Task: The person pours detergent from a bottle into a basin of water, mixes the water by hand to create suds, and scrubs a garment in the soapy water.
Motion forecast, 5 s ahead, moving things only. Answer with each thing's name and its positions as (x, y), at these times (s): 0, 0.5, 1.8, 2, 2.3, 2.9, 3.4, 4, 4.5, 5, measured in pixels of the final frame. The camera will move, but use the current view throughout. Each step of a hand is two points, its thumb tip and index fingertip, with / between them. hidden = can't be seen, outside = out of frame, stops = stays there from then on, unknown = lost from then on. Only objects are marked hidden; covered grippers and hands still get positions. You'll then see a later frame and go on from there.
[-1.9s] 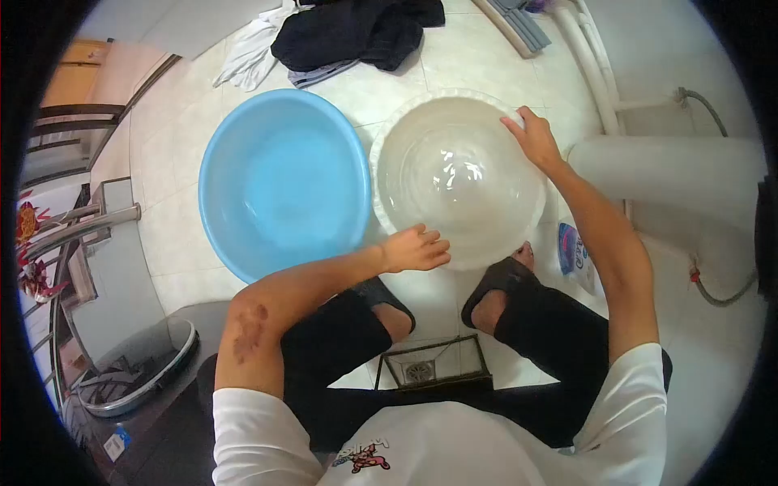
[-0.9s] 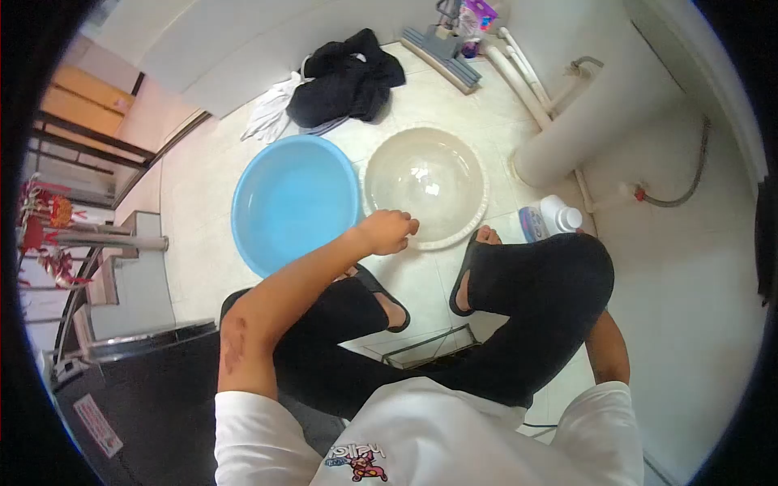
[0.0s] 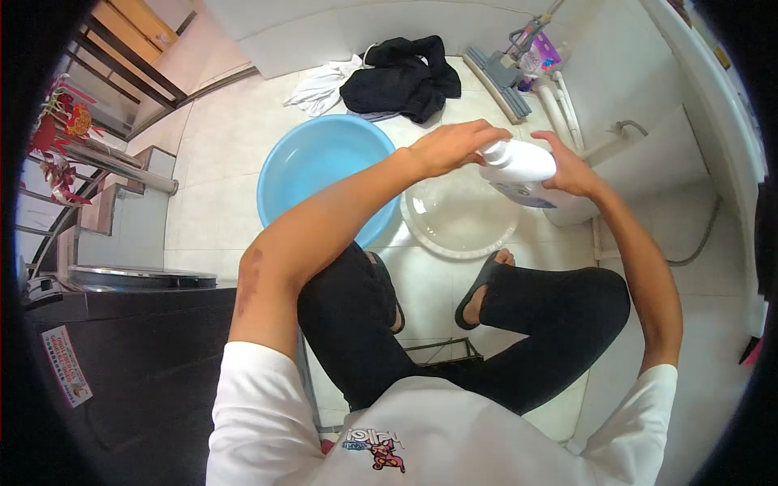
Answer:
white detergent bottle: (520, 171) (504, 192) (507, 183) (507, 184) (506, 184) (516, 187) (532, 205) (542, 220) stops
white bottle cap: (495, 152) (468, 179) (471, 163) (468, 164) (470, 165) (466, 143) (434, 184) stops
left hand: (486, 168)/(508, 138) (466, 193)/(464, 163) (466, 172)/(475, 150) (469, 172)/(448, 159) (460, 179)/(473, 151) (464, 132)/(439, 154) (443, 181)/(414, 180) stops
right hand: (544, 187)/(535, 136) (516, 184)/(504, 135) (522, 185)/(509, 141) (522, 186)/(506, 141) (526, 191)/(509, 144) (530, 189)/(514, 147) (539, 196)/(523, 161) (550, 210)/(547, 199) (551, 212)/(551, 210) (552, 214)/(552, 213)

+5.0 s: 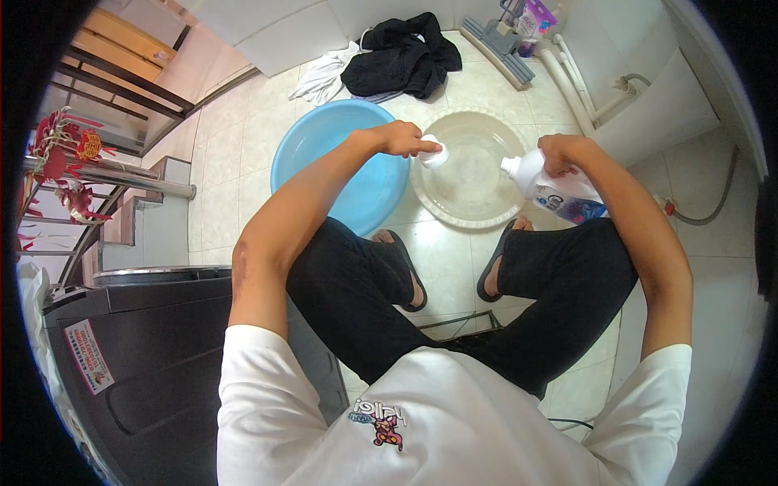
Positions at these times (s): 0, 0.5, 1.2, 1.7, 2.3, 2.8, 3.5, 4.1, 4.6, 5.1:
white detergent bottle: (557, 185) (557, 185) (552, 184) (552, 184) (552, 183) (552, 183) (525, 157) (521, 153) stops
white bottle cap: (433, 152) (432, 152) (431, 151) (431, 151) (431, 150) (434, 146) (464, 129) (469, 131) stops
left hand: (443, 149)/(414, 153) (441, 150)/(415, 153) (441, 149)/(414, 153) (441, 149)/(414, 154) (441, 149)/(412, 154) (440, 147)/(413, 148) (462, 142)/(459, 119) (468, 142)/(474, 117) (469, 118)/(460, 104) (470, 133)/(464, 114)
right hand: (561, 174)/(562, 173) (561, 176)/(561, 174) (557, 173)/(556, 172) (557, 173)/(555, 172) (555, 168)/(550, 161) (554, 172)/(546, 160) (540, 165)/(525, 141) (532, 157)/(516, 135) stops

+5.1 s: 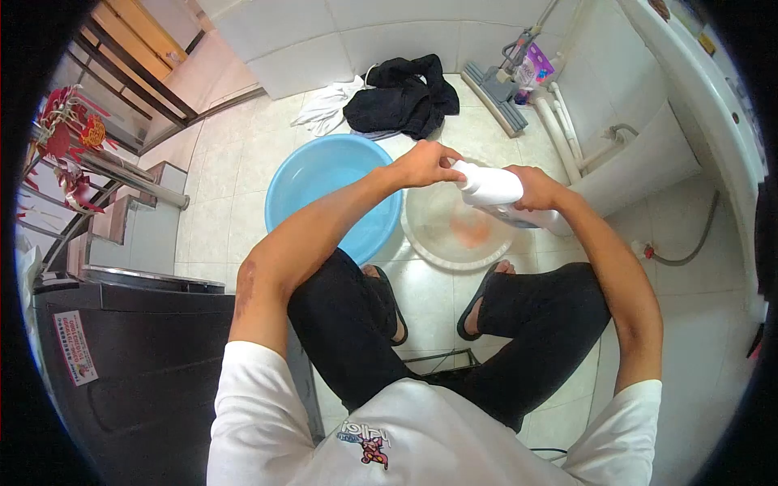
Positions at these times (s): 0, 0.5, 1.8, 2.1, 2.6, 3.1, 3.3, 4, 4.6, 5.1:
white detergent bottle: (507, 197) (509, 197) (494, 198) (494, 194) (496, 195) (497, 194) (496, 193) (491, 185) (555, 217) (550, 245)
white bottle cap: (464, 174) (466, 171) (452, 173) (451, 171) (453, 168) (456, 163) (462, 161) (462, 152) (533, 176) (555, 203)
left hand: (462, 180)/(458, 161) (467, 170)/(451, 165) (463, 151)/(437, 157) (460, 153)/(432, 165) (462, 153)/(437, 164) (466, 151)/(445, 155) (473, 157)/(451, 151) (470, 144)/(454, 138) (439, 183)/(446, 160) (422, 206)/(430, 185)
right hand: (518, 207)/(502, 178) (519, 206)/(503, 176) (502, 202)/(489, 155) (501, 198)/(490, 152) (505, 198)/(492, 152) (508, 201)/(493, 154) (510, 202)/(498, 154) (507, 200)/(500, 146) (563, 223)/(566, 182) (567, 255)/(573, 249)

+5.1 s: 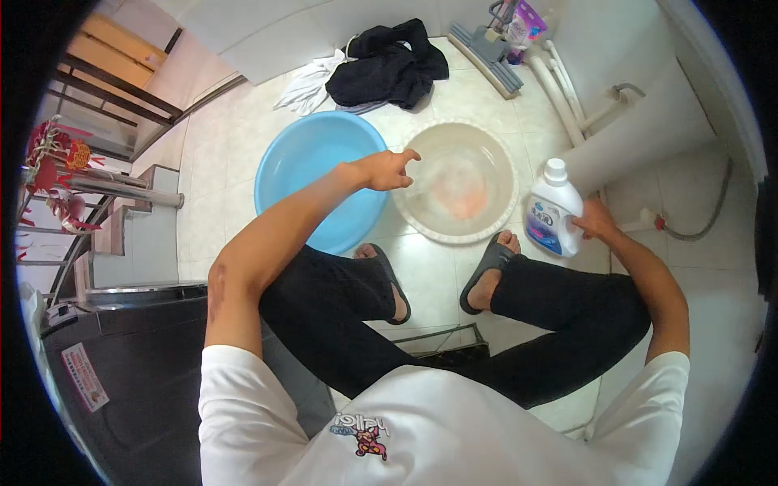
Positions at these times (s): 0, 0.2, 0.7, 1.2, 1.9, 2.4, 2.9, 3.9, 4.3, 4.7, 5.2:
white detergent bottle: (553, 215) (549, 201) (557, 194) stops
white bottle cap: (556, 170) (562, 177) (571, 188) stops
left hand: (409, 181)/(417, 158) (405, 187)/(414, 164) (396, 188)/(400, 177) (396, 159)/(400, 148) (382, 167)/(385, 158) (386, 172)/(387, 163) (393, 175)/(394, 167) (413, 206)/(409, 201) (409, 204)/(407, 201) stops
right hand: (572, 225)/(578, 218) (572, 222)/(573, 211) (584, 225)/(586, 226) (568, 183)/(589, 199) (513, 173)/(523, 178) (515, 175)/(521, 175) (514, 179)/(516, 172) (463, 206)/(461, 203) (467, 205)/(455, 195) (466, 198)/(453, 185) (472, 218)/(463, 215)

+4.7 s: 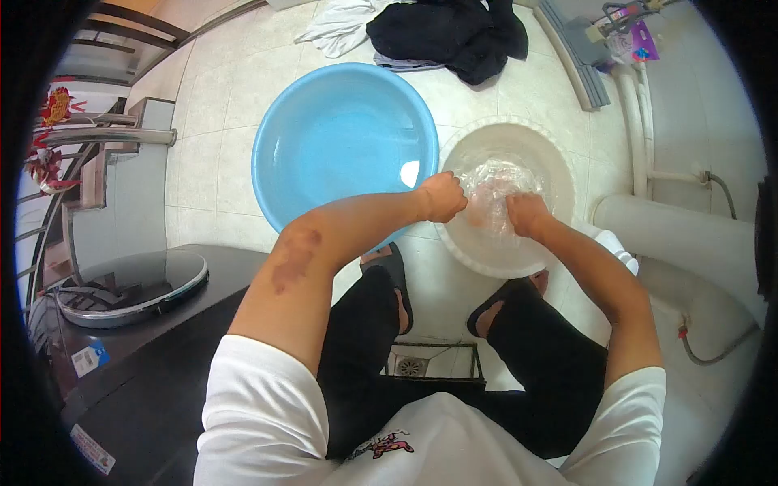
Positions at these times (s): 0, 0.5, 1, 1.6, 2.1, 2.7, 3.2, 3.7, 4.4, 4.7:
right hand: (512, 219)/(502, 197) (512, 244)/(502, 235) (530, 216)/(528, 204) (529, 231)/(525, 215) (507, 219)/(503, 199) (504, 221)/(500, 203) (525, 219)/(527, 205) (493, 217)/(494, 198) (505, 216)/(506, 202) (497, 210)/(499, 201)

